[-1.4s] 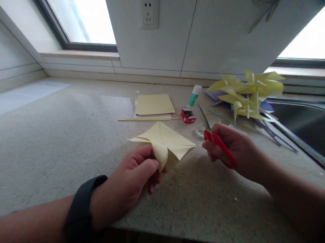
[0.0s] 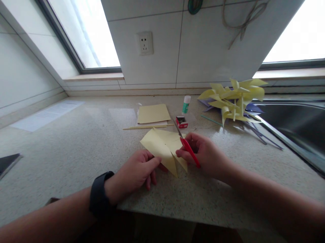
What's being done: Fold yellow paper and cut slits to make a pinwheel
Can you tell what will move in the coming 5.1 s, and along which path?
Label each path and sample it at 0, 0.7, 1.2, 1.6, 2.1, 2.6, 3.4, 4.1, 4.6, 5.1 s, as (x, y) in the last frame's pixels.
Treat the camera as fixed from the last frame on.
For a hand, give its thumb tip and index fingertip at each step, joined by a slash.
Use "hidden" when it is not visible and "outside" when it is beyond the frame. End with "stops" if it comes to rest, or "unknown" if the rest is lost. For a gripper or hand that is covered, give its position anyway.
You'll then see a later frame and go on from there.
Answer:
yellow paper square with diagonal slits: (165, 145) (163, 143) (162, 143) (162, 141) (161, 141) (162, 143) (163, 143) (157, 142) stops
red-handled scissors: (184, 142) (178, 149) (176, 150) (176, 147) (175, 146) (177, 146) (179, 146) (191, 164) (191, 167) (190, 167)
left hand: (165, 158)/(165, 171) (157, 148)/(158, 155) (168, 154)/(165, 162) (168, 153)/(165, 156) (168, 152)/(164, 158) (168, 155)/(163, 165) (171, 163)/(168, 171) (161, 152)/(159, 162) stops
right hand: (175, 153)/(184, 149) (170, 169)/(178, 154) (169, 171)/(177, 155) (168, 169)/(177, 154) (164, 161)/(176, 154) (165, 162)/(178, 153) (168, 166)/(177, 153) (185, 174)/(195, 174) (182, 178)/(200, 176) (182, 179)/(199, 175)

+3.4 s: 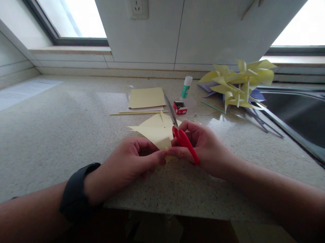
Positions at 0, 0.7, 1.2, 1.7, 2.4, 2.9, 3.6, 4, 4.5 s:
yellow paper square with diagonal slits: (159, 130) (152, 128) (151, 127) (150, 128) (150, 128) (146, 122) stops
red-handled scissors: (180, 133) (195, 154) (194, 158) (193, 158) (193, 160) (180, 162) (175, 161) stops
left hand: (169, 153)/(164, 162) (157, 140)/(154, 151) (155, 140)/(150, 151) (155, 138)/(152, 150) (155, 138)/(151, 149) (149, 128)/(147, 141) (150, 127)/(148, 136) stops
right hand: (165, 157)/(177, 142) (189, 168)/(198, 166) (183, 172)/(204, 168) (183, 172)/(203, 167) (184, 176)/(200, 171) (167, 173)/(183, 173) (162, 167)/(181, 172) stops

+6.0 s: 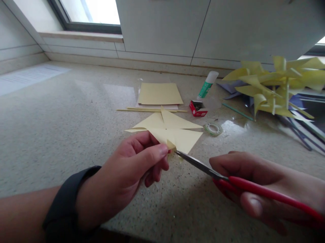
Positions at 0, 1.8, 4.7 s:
left hand: (171, 147)/(167, 155) (175, 151)/(166, 162) (176, 158)/(175, 166)
right hand: (233, 204)/(234, 203) (241, 211)/(234, 204) unknown

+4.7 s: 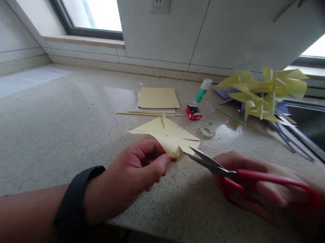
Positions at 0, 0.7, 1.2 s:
yellow paper square with diagonal slits: (166, 136) (180, 144) (180, 147)
red-handled scissors: hidden (224, 184) (239, 203)

